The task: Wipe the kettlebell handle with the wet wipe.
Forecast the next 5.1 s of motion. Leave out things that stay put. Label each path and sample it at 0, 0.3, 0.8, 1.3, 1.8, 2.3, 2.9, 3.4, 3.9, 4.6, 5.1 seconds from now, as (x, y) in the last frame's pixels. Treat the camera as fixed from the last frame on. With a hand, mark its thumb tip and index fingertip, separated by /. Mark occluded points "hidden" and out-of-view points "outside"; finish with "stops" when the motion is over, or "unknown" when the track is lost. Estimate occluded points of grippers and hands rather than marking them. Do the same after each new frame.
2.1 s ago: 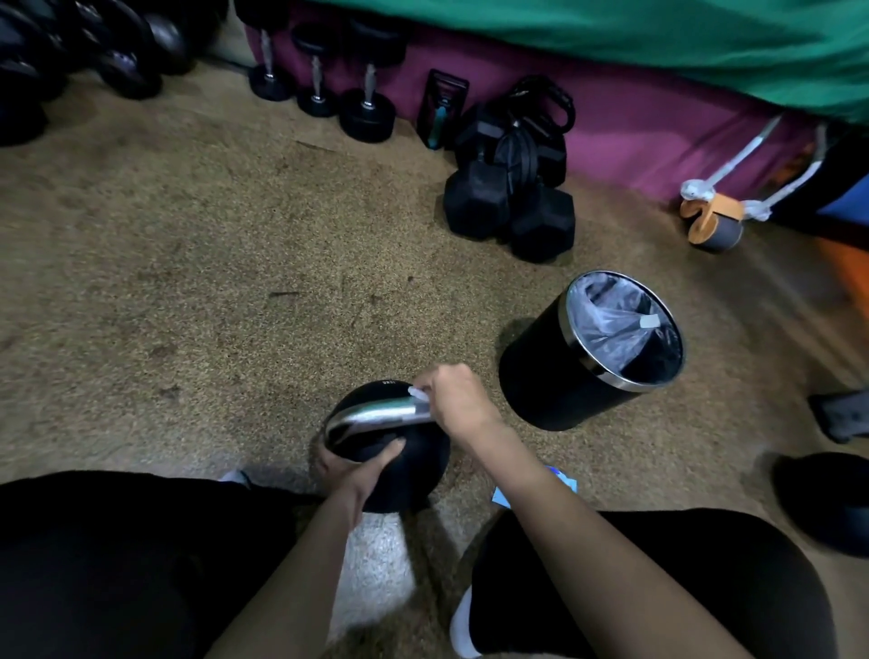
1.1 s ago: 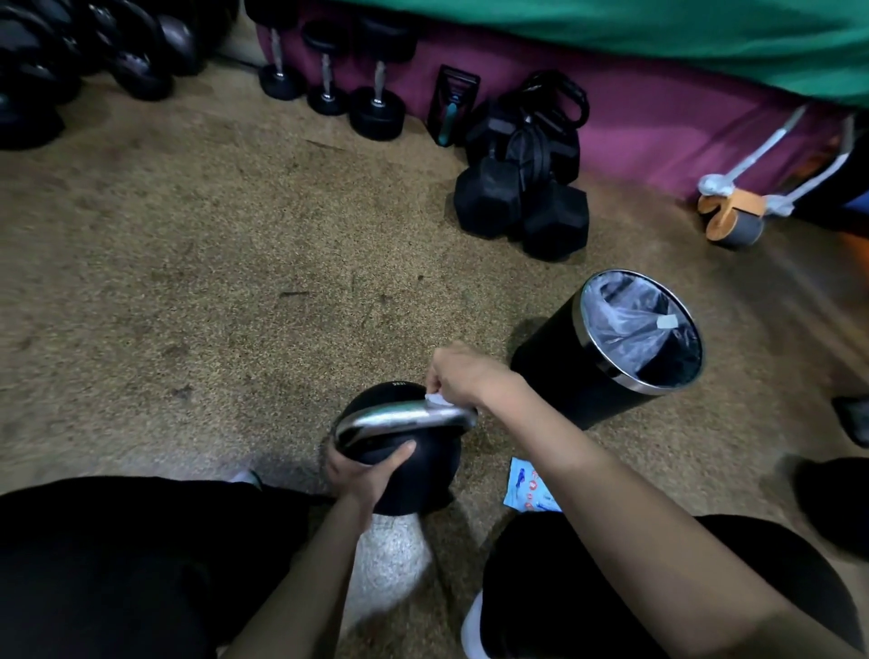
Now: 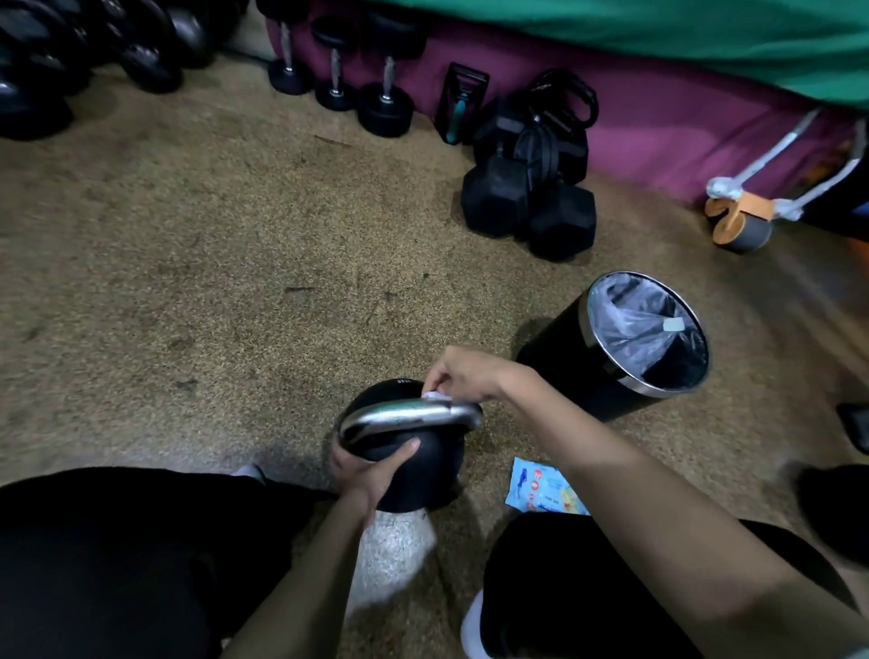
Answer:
small white wet wipe: (436, 395) (437, 397) (432, 395) (426, 402) (433, 408) (423, 420) (425, 423) (415, 435) (418, 413) (414, 408) (415, 401)
right hand: (436, 394)/(424, 399) (444, 392)/(427, 399) (437, 395)/(424, 399) (444, 404)/(418, 395) (454, 429)/(432, 416) (438, 432)/(426, 422) (431, 434)/(425, 423) (420, 438)/(421, 436) (446, 423)/(421, 417) (439, 417)/(411, 410) (434, 399)/(407, 393)

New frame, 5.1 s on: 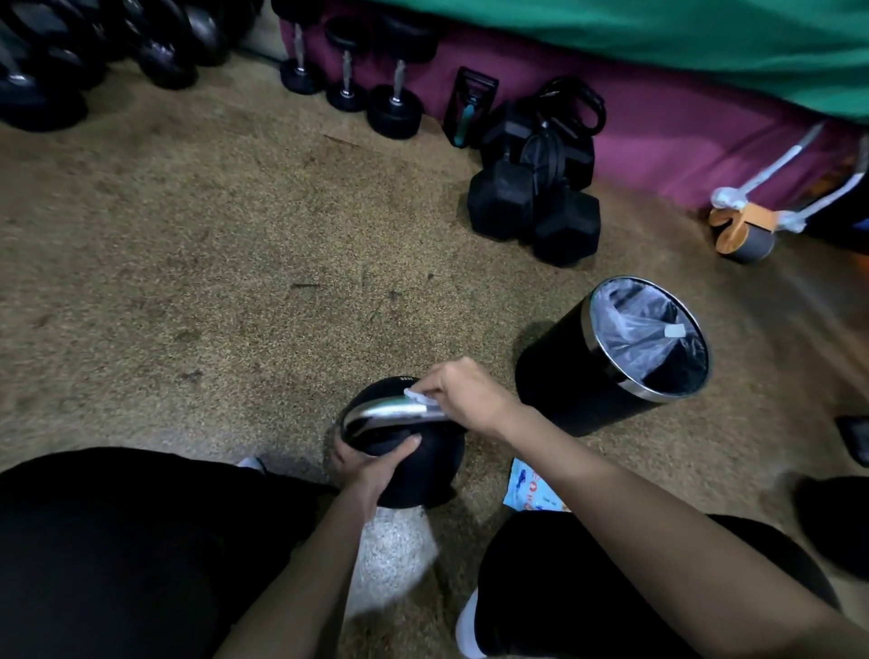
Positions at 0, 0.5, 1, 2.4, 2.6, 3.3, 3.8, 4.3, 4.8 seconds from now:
small white wet wipe: (418, 397) (416, 391) (424, 392) (432, 401) (418, 403) (417, 407) (413, 420) (416, 429) (423, 413)
right hand: (437, 395)/(411, 389) (431, 387)/(408, 398) (435, 392)/(417, 403) (447, 407)/(426, 394) (431, 416)/(414, 406) (432, 426)/(416, 413) (423, 437)/(415, 426) (422, 435)/(425, 436) (433, 432)/(423, 425)

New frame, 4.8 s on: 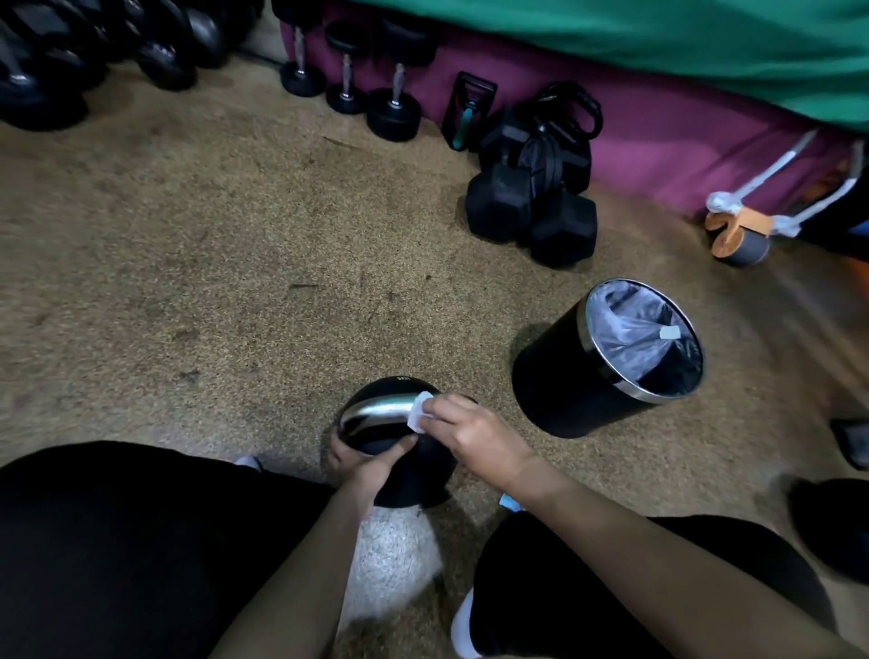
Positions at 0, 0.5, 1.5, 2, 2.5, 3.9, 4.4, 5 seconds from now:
small white wet wipe: (420, 412) (415, 409) (398, 397) (409, 392) (407, 391) (403, 404) (405, 424) (404, 413)
right hand: (429, 431)/(419, 424) (440, 421)/(416, 421) (410, 390)/(394, 390) (419, 384)/(400, 388) (420, 385)/(400, 394) (422, 423)/(403, 419) (412, 442)/(398, 429) (411, 437)/(404, 428)

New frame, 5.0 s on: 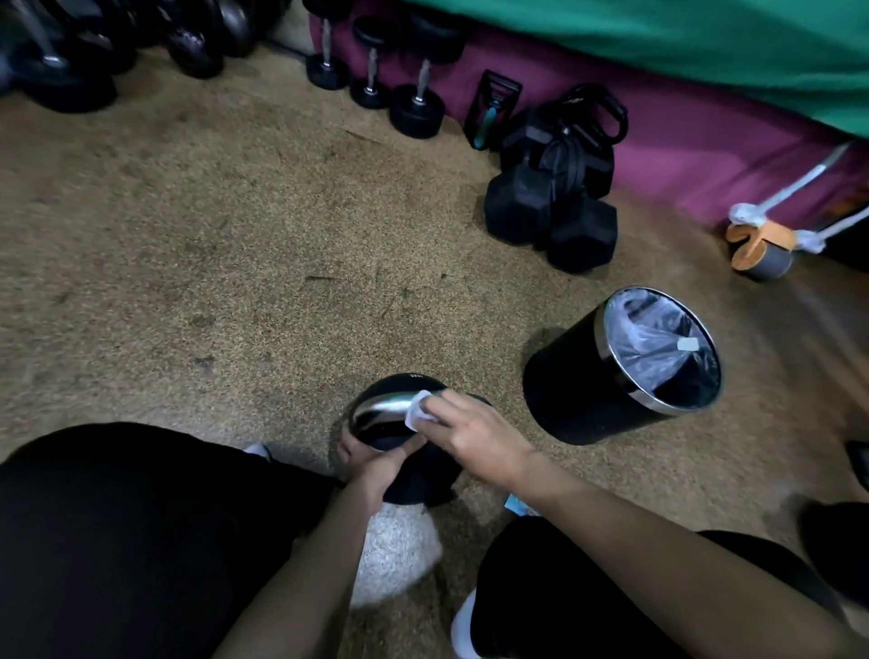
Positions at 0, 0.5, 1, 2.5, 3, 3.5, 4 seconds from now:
small white wet wipe: (418, 410) (417, 402) (417, 397) (396, 399) (396, 399) (401, 402) (410, 404)
right hand: (425, 435)/(418, 425) (443, 420)/(417, 415) (440, 407)/(416, 404) (402, 389)/(391, 389) (399, 396)/(393, 393) (406, 406)/(395, 397) (417, 417)/(405, 408)

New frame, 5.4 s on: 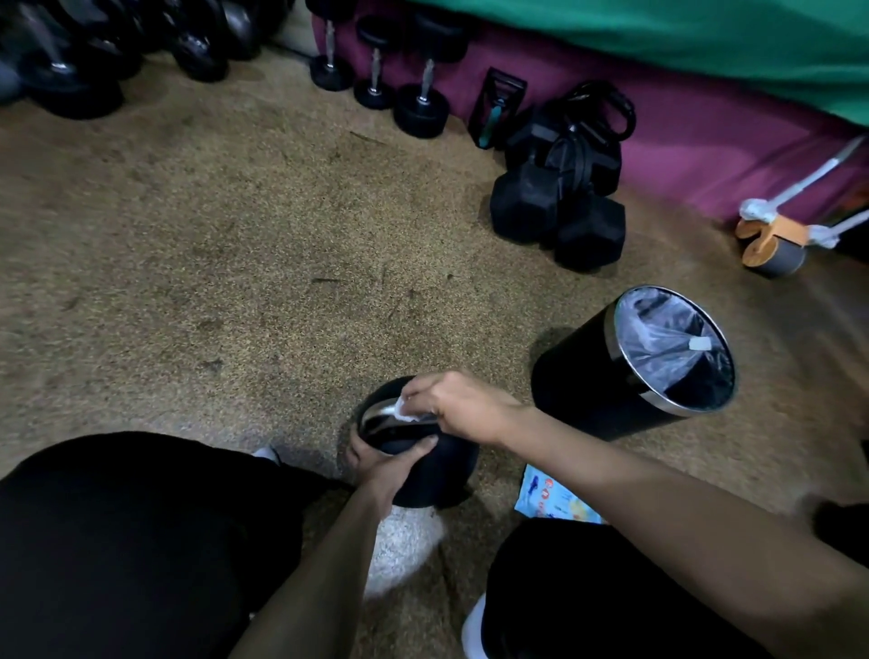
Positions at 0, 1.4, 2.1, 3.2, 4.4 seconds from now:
small white wet wipe: (403, 409) (411, 392) (411, 392) (402, 406) (402, 421)
right hand: (440, 412)/(404, 411) (414, 387)/(412, 404) (413, 388)/(407, 403) (423, 407)/(398, 400) (406, 435)/(407, 429)

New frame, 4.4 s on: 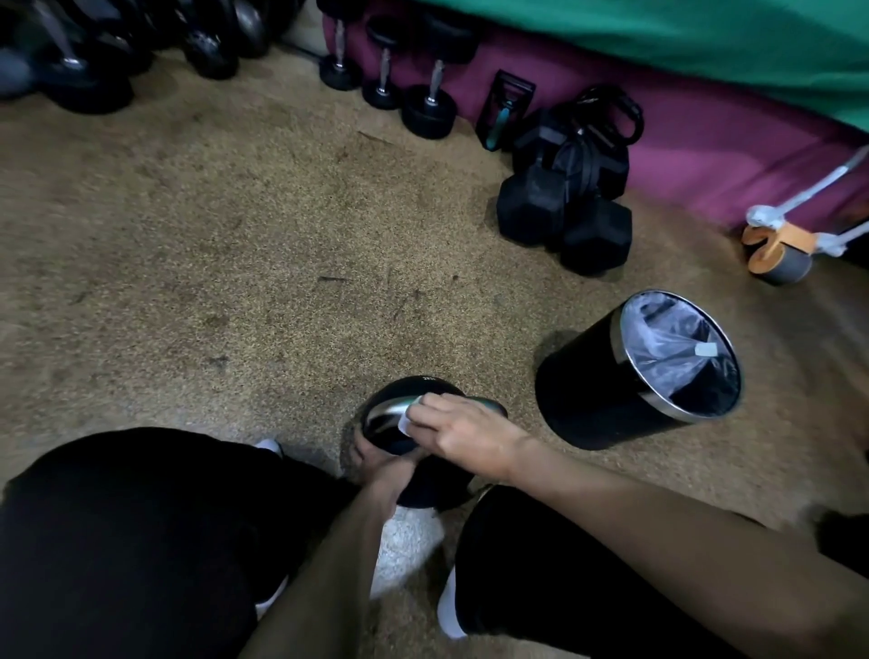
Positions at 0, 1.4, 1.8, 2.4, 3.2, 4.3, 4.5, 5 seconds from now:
small white wet wipe: (407, 421) (414, 409) (422, 400) (410, 398) (408, 393) (400, 418) (391, 419) (388, 417)
left hand: (426, 443)/(357, 427) (440, 437)/(363, 420) (439, 444)/(361, 425) (444, 437)/(369, 426) (440, 441)/(364, 423) (436, 441)/(359, 423) (430, 446)/(360, 424) (405, 441)/(358, 430)
right hand: (412, 436)/(412, 429) (422, 410)/(409, 405) (423, 396)/(415, 392) (410, 390)/(407, 396) (414, 385)/(411, 399) (412, 419)/(408, 420) (401, 435)/(402, 430) (398, 443)/(410, 448)

